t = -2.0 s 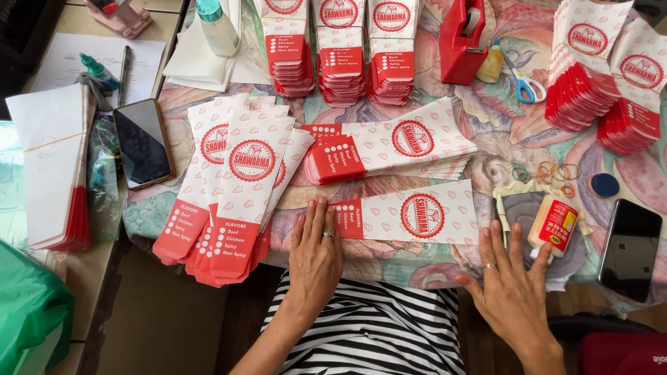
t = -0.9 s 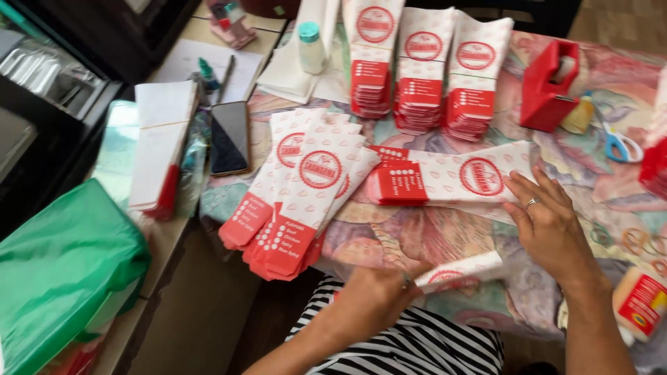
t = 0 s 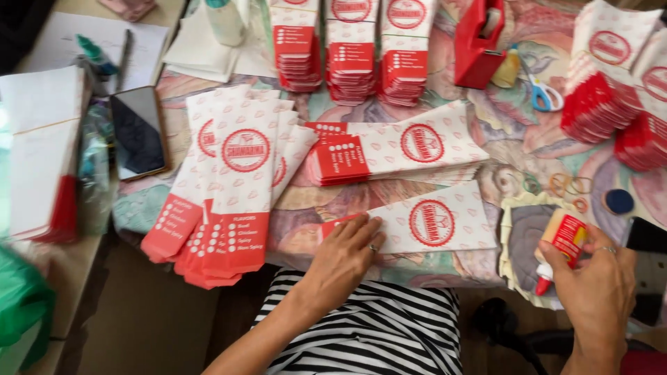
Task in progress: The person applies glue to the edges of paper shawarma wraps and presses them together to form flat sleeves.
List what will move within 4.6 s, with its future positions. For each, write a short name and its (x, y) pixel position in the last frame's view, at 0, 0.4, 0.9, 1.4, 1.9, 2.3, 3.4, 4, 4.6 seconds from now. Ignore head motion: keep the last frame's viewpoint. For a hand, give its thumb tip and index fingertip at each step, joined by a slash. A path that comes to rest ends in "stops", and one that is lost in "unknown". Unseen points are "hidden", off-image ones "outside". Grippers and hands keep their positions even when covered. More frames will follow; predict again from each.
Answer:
white glue bottle with red cap: (562, 245) (593, 250) (496, 263) (563, 269) (452, 259) (373, 248) (563, 256) stops
left hand: (373, 252)/(382, 235) (379, 255)/(380, 240) (373, 226)/(352, 237) (373, 224)/(358, 231) (373, 217)/(351, 225) (371, 216)/(363, 220) (340, 253)/(345, 239) (335, 248)/(360, 235) (335, 257)/(360, 245)
right hand: (540, 245)/(590, 229) (578, 254)/(601, 248) (495, 271)/(514, 260) (564, 274)/(586, 272) (454, 267)/(471, 253) (374, 260)/(385, 245) (460, 260)/(459, 254) (458, 260)/(457, 257) (426, 244)/(419, 230)

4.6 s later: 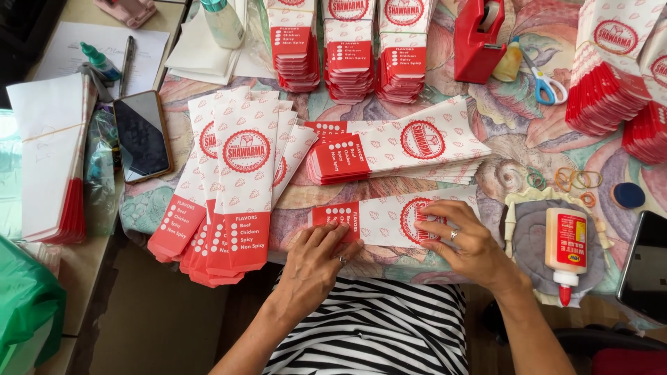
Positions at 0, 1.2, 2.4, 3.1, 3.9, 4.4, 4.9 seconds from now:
white glue bottle with red cap: (566, 248) (566, 248) (566, 248) (566, 248) (566, 248) (575, 250) (502, 252)
red and white paper shawarma wrap: (398, 220) (397, 222) (400, 223) (392, 226) (228, 192) stops
red and white paper shawarma wrap: (399, 145) (399, 145) (399, 145) (399, 145) (401, 224) (404, 223) (405, 219)
left hand: (333, 253)/(358, 241) (326, 230)/(312, 204) (318, 238)/(310, 207) (382, 271)/(390, 234) (217, 193)/(198, 167) (373, 253)/(370, 234) (360, 219)/(358, 222)
right hand: (425, 240)/(417, 225) (422, 247)/(430, 193) (387, 295)/(401, 225) (470, 223)/(478, 190) (444, 253)/(449, 236) (562, 252)/(585, 240) (489, 259)/(513, 248)

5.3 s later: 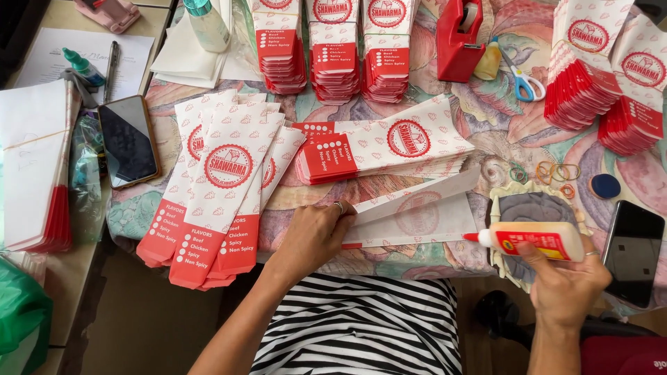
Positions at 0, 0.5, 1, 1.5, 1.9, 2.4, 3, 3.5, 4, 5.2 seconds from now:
white glue bottle with red cap: (533, 241) (523, 241) (384, 244) (542, 214) (560, 217) (554, 232) stops
red and white paper shawarma wrap: (396, 214) (393, 214) (389, 211) (382, 209) stops
left hand: (350, 216)/(349, 220) (350, 214)/(348, 215) (348, 208)/(344, 211) (342, 209)/(345, 217) (348, 232)/(340, 228) (325, 236)/(324, 236) (331, 248)/(338, 228) (322, 236)/(329, 232) (318, 234)/(326, 236) (298, 235)/(298, 203)
right hand: (522, 242)/(550, 230) (514, 244)/(545, 230) (378, 253)/(395, 241) (552, 208)/(581, 202) (514, 212)/(520, 213) (442, 239)/(437, 234) (433, 245)/(422, 228) (405, 232)/(418, 236) (407, 232)/(402, 191) (427, 235)/(452, 177)

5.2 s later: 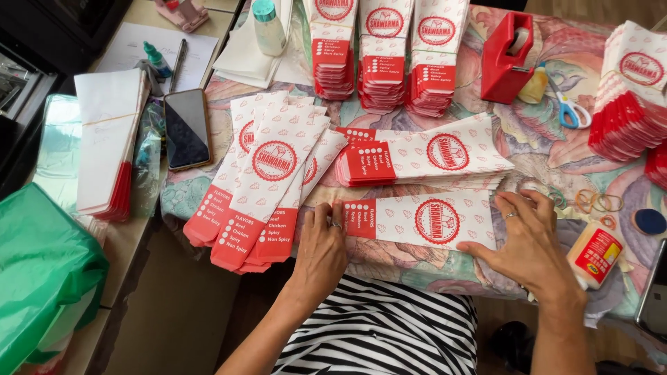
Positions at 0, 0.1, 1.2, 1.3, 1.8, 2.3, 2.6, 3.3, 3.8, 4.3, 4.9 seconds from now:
white glue bottle with red cap: (594, 256) (594, 256) (594, 256) (594, 256) (594, 256) (594, 256) (585, 259) (614, 287) (508, 264) (562, 277) (413, 245)
red and white paper shawarma wrap: (415, 220) (413, 221) (414, 218) (411, 222) (281, 177) (253, 183) stops
red and white paper shawarma wrap: (425, 155) (425, 155) (425, 155) (425, 155) (427, 156) (421, 227) (420, 227) (421, 224) stops
left hand: (331, 233)/(335, 202) (336, 236)/(339, 207) (406, 268)/(397, 216) (405, 275)/(395, 218) (262, 193)/(237, 164) (378, 243)/(384, 224) (388, 247)/(388, 232) (383, 235)/(365, 232) (385, 220)/(375, 218) (385, 218)/(365, 220) (383, 211)/(373, 214)
right hand: (458, 247)/(488, 194) (413, 262)/(437, 198) (459, 307)/(494, 254) (471, 302)/(503, 262) (450, 181)/(449, 151) (491, 253)/(493, 241) (569, 265)/(624, 257) (603, 292)/(649, 278) (495, 272)/(525, 266) (549, 280)/(582, 283) (406, 254)/(422, 246)

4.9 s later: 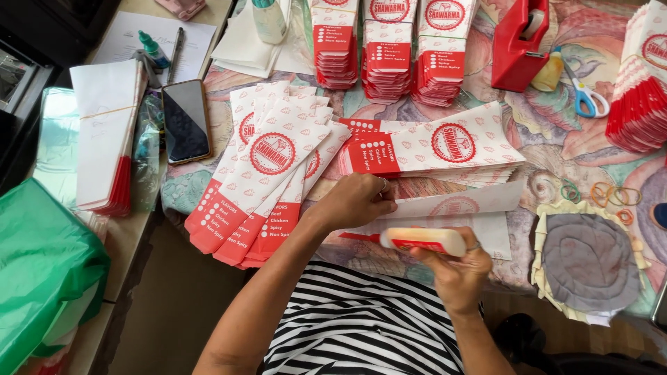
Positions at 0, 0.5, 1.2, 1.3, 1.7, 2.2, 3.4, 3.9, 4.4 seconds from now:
white glue bottle with red cap: (422, 242) (569, 237) (589, 253) stops
left hand: (391, 206)/(380, 209) (394, 234)/(388, 230) (362, 242)/(364, 234) (358, 240)/(365, 231) (350, 240)/(384, 228) (353, 251)/(393, 236) (351, 248)/(361, 231) (354, 243)/(358, 251) (416, 237)/(412, 199)
right hand: (415, 250)/(431, 242) (567, 238)/(607, 231) (489, 259)/(483, 249) (488, 259)/(483, 249) (486, 257)/(483, 250) (448, 248)/(461, 245) (444, 251)/(458, 192) (444, 256)/(460, 194) (474, 249)/(529, 190)

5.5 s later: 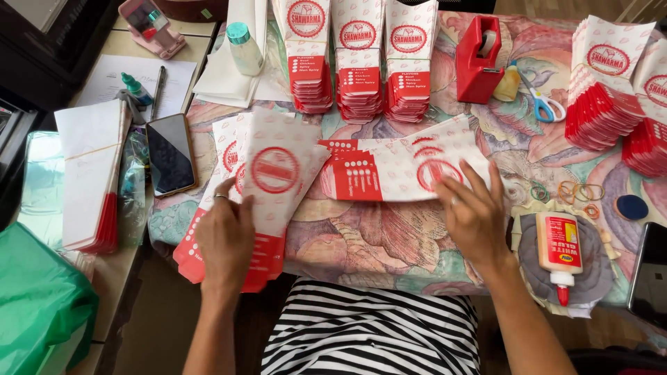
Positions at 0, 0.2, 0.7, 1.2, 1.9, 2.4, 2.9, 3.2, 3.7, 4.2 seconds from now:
white glue bottle with red cap: (560, 249) (560, 249) (561, 250) (603, 271) (520, 257) (553, 261) (418, 250) (391, 239) (564, 240) (560, 243)
red and white paper shawarma wrap: (415, 176) (414, 227) (415, 228) (415, 223) (417, 224) (418, 224) (419, 221) (420, 218) (410, 233) (407, 234)
left hand: (247, 199)/(231, 185) (249, 199)/(237, 184) (391, 255)/(392, 237) (383, 240)/(367, 255) (384, 221)/(376, 220) (384, 219)/(373, 221) (383, 214)/(369, 217) (379, 213)/(376, 214) (384, 260)/(373, 247) (359, 258)/(359, 249)
right hand: (437, 195)/(433, 187) (431, 261)/(434, 241) (547, 255)/(568, 242) (601, 278)/(624, 264) (512, 263)/(538, 253) (544, 263)/(573, 257) (412, 259)/(424, 254) (382, 256)/(400, 235) (564, 235)/(619, 212) (464, 265)/(460, 259)

